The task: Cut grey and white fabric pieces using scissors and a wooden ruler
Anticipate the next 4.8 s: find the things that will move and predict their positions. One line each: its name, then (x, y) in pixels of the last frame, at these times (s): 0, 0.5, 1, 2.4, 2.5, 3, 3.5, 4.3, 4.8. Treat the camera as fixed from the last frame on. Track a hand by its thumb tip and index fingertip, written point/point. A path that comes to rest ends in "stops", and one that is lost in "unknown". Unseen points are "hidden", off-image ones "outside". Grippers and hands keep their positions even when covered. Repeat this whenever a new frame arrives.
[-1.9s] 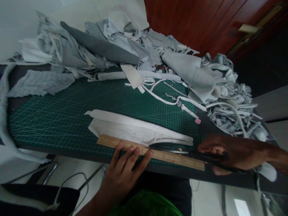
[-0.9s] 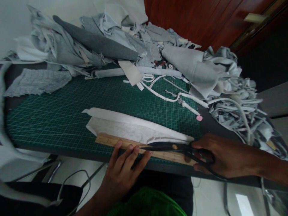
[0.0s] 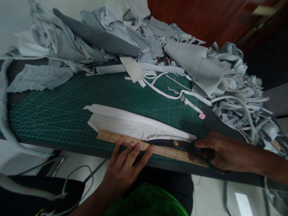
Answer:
black scissors: (180, 145) (180, 146) hidden (174, 145) (174, 146) (168, 144) (170, 143) (173, 145) (168, 144)
right hand: (203, 158)/(196, 162) (196, 168)/(205, 165) unknown

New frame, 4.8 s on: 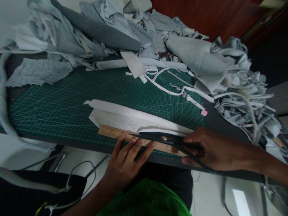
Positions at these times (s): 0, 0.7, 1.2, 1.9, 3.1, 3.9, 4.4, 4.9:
black scissors: (169, 140) (164, 138) (163, 137) (163, 137) (160, 135) (162, 135) (158, 134) (154, 134)
left hand: (144, 154)/(153, 145) (144, 155)/(153, 146) (144, 155)/(153, 145) (147, 155)/(152, 143) (146, 156)/(153, 143) (146, 156)/(148, 140) stops
right hand: (183, 161)/(197, 160) (179, 169)/(194, 159) (178, 167)/(192, 158) (176, 163)/(187, 158) (174, 162)/(187, 154) (184, 160)/(193, 154) (176, 163)/(185, 153) (169, 163)/(181, 151)

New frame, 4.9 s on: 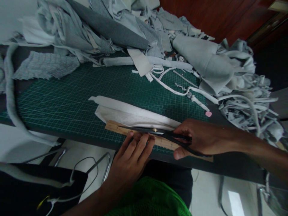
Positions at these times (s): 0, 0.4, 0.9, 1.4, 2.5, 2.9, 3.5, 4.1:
black scissors: (160, 132) (157, 132) (157, 131) (155, 130) (149, 129) (148, 128) (144, 128) (140, 126)
right hand: (174, 160)/(186, 149) (170, 161)/(184, 149) (168, 158)/(185, 149) (166, 160)/(183, 146) (158, 155)/(175, 147) (158, 152)/(173, 148) (154, 151)/(168, 148) (153, 149)/(164, 147)

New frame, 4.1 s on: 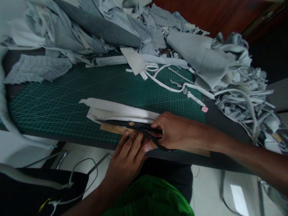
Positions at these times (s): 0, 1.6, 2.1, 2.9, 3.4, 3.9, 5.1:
black scissors: (136, 125) (123, 121) (117, 120) (132, 105) (168, 100) (172, 95) (171, 95)
wooden ruler: (153, 139) (154, 139) (154, 139) (153, 138) (152, 136) (149, 135) (184, 123)
left hand: (146, 151)/(147, 139) (145, 151)/(148, 139) (145, 150)/(148, 140) (148, 151)/(148, 134) (146, 155)/(148, 136) (135, 141)/(140, 126) (133, 133)/(131, 128)
right hand: (149, 148)/(160, 144) (139, 140)/(146, 138) (135, 140)/(136, 133) (145, 130)/(162, 127) (182, 109)/(184, 108) (196, 100)/(188, 98) (232, 139)/(227, 135)

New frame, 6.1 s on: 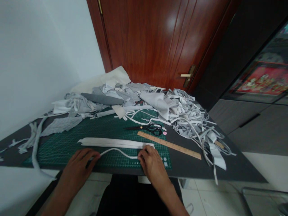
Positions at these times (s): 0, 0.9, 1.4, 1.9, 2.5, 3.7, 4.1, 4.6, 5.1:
long white fabric piece: (117, 143) (117, 143) (118, 145) (129, 137) (177, 113) (187, 112) stops
light grey fabric square: hidden hidden hidden hidden hidden hidden hidden (132, 88) (127, 103)
left hand: (98, 157)/(98, 157) (134, 168)/(139, 156) (109, 145)/(113, 141) (107, 146)/(107, 136) (110, 148)/(110, 137) (110, 132)/(112, 126) (133, 94)/(135, 93) (135, 83)/(133, 81) (126, 77)/(125, 81)
right hand: (140, 158)/(137, 157) (189, 108)/(195, 98) (139, 147)/(134, 146) (155, 128)/(152, 130) (173, 114)/(171, 110) (136, 108)/(131, 107) (147, 99)/(143, 96) (154, 99)/(150, 97) (128, 93)/(138, 78)

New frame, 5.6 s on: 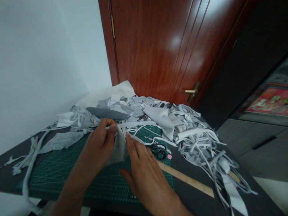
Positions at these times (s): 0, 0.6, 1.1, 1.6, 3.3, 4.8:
light grey fabric square: (119, 146) (131, 178) (124, 188) (123, 184) (122, 182) (122, 182)
left hand: (116, 124)/(116, 129) (117, 145)/(117, 149) (120, 168)/(122, 157) (124, 179)/(132, 163) (127, 178)/(131, 162) (120, 181)/(125, 165)
right hand: (123, 172)/(125, 135) (153, 160)/(148, 153) (145, 174)/(144, 163) (130, 182)/(129, 162) (120, 173)/(125, 156) (115, 185)/(120, 164)

